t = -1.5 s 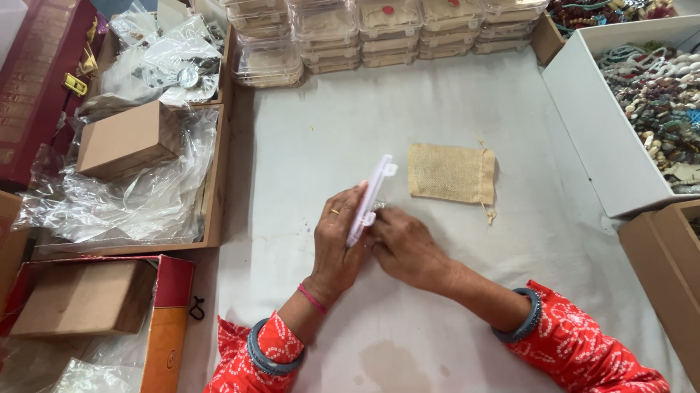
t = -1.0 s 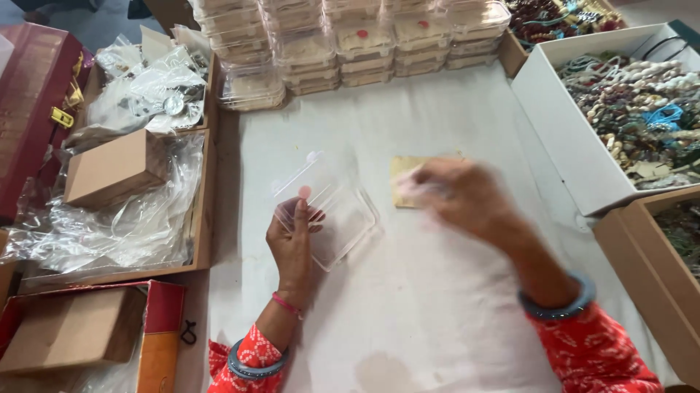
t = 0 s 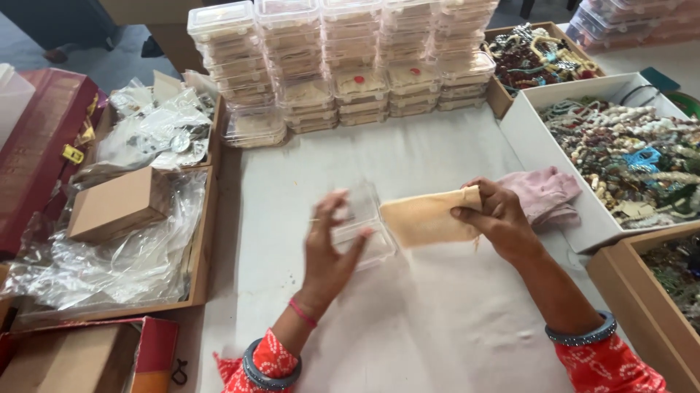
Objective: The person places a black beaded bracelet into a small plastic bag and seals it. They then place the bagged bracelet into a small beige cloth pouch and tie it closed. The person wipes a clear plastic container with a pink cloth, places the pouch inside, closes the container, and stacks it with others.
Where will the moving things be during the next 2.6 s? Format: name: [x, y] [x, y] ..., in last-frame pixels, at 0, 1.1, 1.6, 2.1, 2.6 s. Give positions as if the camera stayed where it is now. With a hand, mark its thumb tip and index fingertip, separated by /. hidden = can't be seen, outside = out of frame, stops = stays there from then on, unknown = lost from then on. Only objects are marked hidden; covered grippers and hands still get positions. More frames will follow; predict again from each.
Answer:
clear plastic container with red sticker: [359, 227] [342, 231] stops
beige drawstring pouch: [432, 217] [345, 228] [341, 247] [351, 235] [440, 203]
left hand: [367, 229]/[341, 189] [314, 218]/[311, 208] [310, 239]/[319, 230] [321, 230]/[314, 203] [352, 264]/[337, 230]
right hand: [456, 213]/[463, 203] [371, 223]/[368, 209] [377, 245]/[364, 235] [390, 226]/[383, 215] [462, 203]/[464, 189]

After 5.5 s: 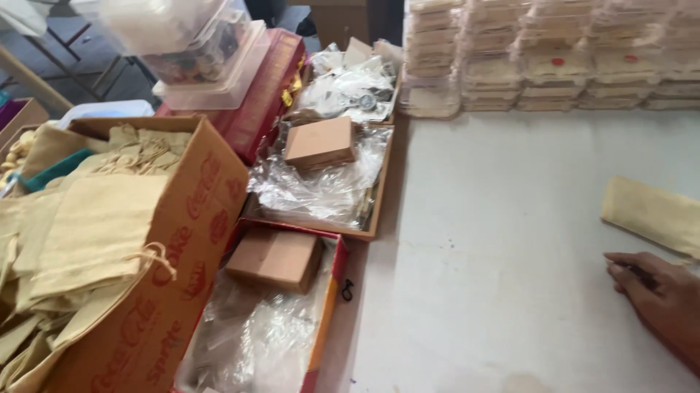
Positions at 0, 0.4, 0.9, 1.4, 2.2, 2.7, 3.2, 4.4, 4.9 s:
lavender-tinted plastic container: hidden hidden [487, 172] [545, 229] [518, 233] [545, 234] [557, 256] [545, 227] [544, 229]
pink cloth: outside outside outside outside [535, 210] [605, 214] [615, 229] [647, 227] [605, 233]
right hand: [617, 271]/[612, 259] outside outside outside [527, 230]/[523, 201] [582, 230]/[580, 208] [615, 235]/[611, 211] [644, 232]/[637, 212] [601, 236]/[593, 215]

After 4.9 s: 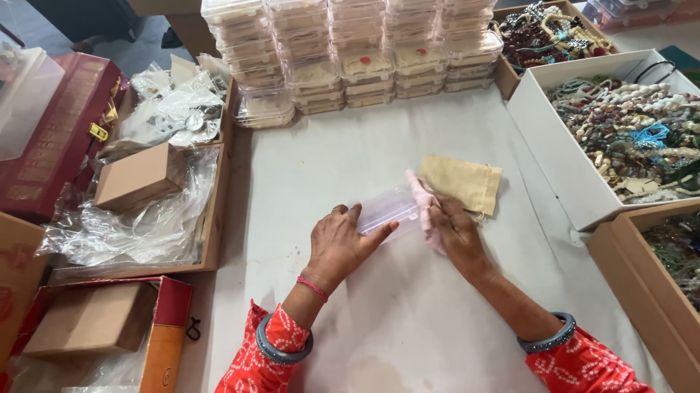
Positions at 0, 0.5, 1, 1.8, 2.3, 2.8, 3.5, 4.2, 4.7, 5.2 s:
lavender-tinted plastic container: [388, 215] [388, 217] [396, 228] [390, 225] [375, 224] [369, 207] [365, 221] [363, 204] [370, 208] [400, 227]
pink cloth: [424, 210] [423, 202] [431, 209] [431, 212] [438, 182] [361, 212] [397, 212] [359, 242] [367, 267] [373, 257]
left hand: [396, 226]/[358, 216] [392, 229]/[356, 231] [405, 274]/[381, 213] [380, 228]/[369, 208] [324, 197]/[347, 188] [335, 201]/[359, 190] [339, 201]/[348, 180] [354, 205]/[358, 185] [357, 212]/[364, 187] [378, 240]/[391, 202]
right hand: [434, 210]/[427, 192] [411, 226]/[419, 191] [422, 216]/[423, 201] [414, 225]/[423, 205] [436, 201]/[446, 175] [370, 237]/[347, 223] [402, 217]/[391, 205] [361, 258]/[351, 237] [370, 255]/[365, 237] [382, 258]/[385, 252]

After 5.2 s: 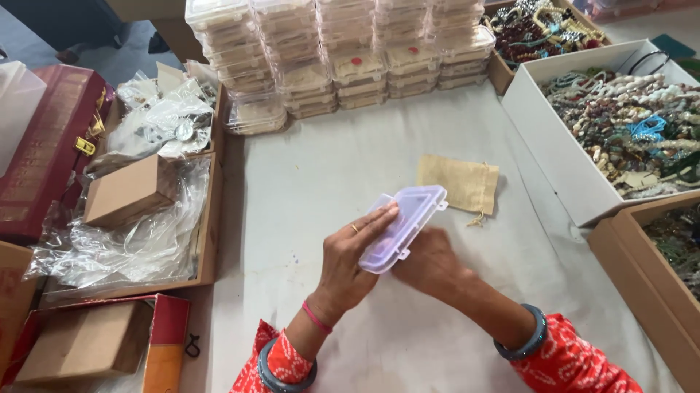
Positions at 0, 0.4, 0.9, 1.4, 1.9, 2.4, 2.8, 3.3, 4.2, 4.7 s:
lavender-tinted plastic container: [402, 228] [405, 226] [373, 212] [384, 212] [396, 216] [351, 201] [352, 207] [387, 227] [347, 211] [362, 202]
pink cloth: [375, 257] [380, 248] [386, 237] [386, 244] [384, 253] [382, 262] [407, 195] [388, 248] [407, 196] [349, 254]
left hand: [380, 242]/[392, 203] [386, 245]/[396, 204] [359, 218]/[362, 194] [372, 227]/[378, 194] [377, 234]/[386, 198] [332, 203]/[332, 189] [327, 203]/[338, 194] [363, 216]/[379, 211] [325, 203]/[340, 202] [339, 210]/[355, 207]
right hand: [384, 258]/[388, 252] [388, 247]/[388, 233] [395, 226]/[386, 197] [389, 235]/[378, 200] [393, 253]/[398, 243] [380, 244]/[375, 232] [423, 202]/[410, 188] [399, 219]/[369, 219] [412, 219]/[404, 202] [364, 278]/[356, 267]

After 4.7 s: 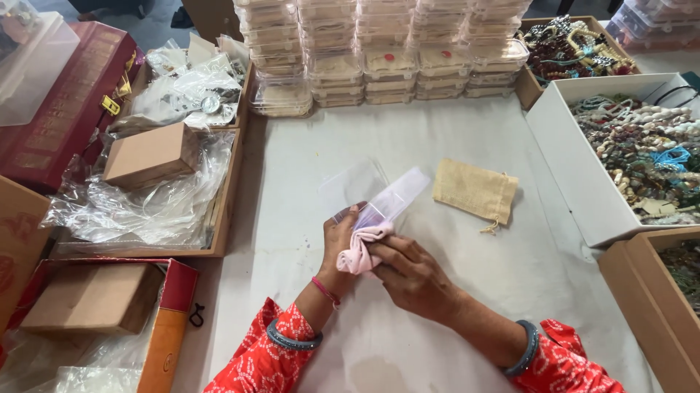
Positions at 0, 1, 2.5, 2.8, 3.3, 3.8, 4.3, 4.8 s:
lavender-tinted plastic container: [377, 201] [396, 223] [404, 240] [394, 242] [405, 236] [389, 243] [393, 240] [395, 240]
pink cloth: [362, 248] [392, 214] [375, 230] [403, 213] [363, 240] [375, 216] [416, 234] [445, 235]
left hand: [355, 206]/[370, 204] [391, 240]/[398, 223] [374, 226]/[352, 176] [374, 227]/[350, 175] [373, 224]/[347, 176] [367, 223]/[349, 172] [372, 226]/[378, 201] [369, 225]/[377, 212]
right hand: [374, 273]/[367, 262] [397, 238]/[374, 220] [366, 249]/[353, 235] [407, 221]/[399, 207] [365, 258]/[357, 256] [386, 220]/[375, 206] [426, 245]/[411, 235] [452, 247]/[439, 236]

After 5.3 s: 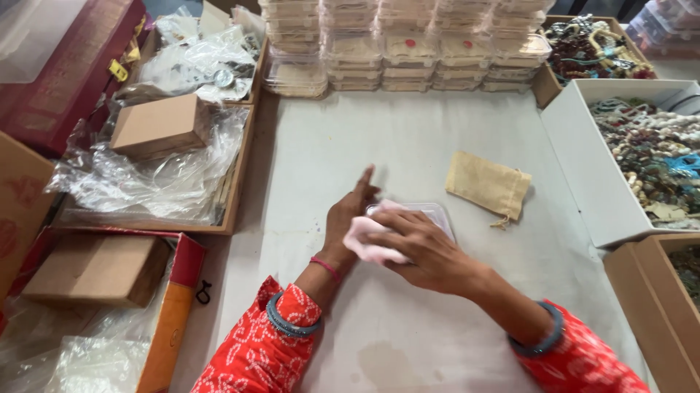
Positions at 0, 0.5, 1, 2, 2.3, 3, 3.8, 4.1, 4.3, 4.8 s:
lavender-tinted plastic container: [413, 224] [403, 228] [390, 209] [384, 191] [390, 183] [402, 191] [416, 217] [386, 203] [390, 202] [398, 196]
pink cloth: [374, 237] [393, 194] [450, 221] [415, 271] [492, 202] [418, 254] [473, 212] [419, 261] [446, 279] [588, 290]
left hand: [379, 211]/[372, 168] [377, 201]/[365, 152] [372, 202]/[373, 176] [381, 198]/[387, 197] [377, 200]/[381, 193] [391, 213]/[394, 196] [405, 231]/[414, 209] [388, 209]/[392, 197] [377, 197]/[379, 193] [377, 176]/[378, 171]
right hand: [380, 258]/[362, 235] [399, 200]/[395, 190] [450, 212]/[443, 202] [412, 256]/[402, 254] [484, 218]/[484, 194] [407, 271]/[394, 256] [477, 212]/[465, 201] [425, 247]/[414, 239] [443, 271]/[433, 255] [548, 264]/[536, 222]

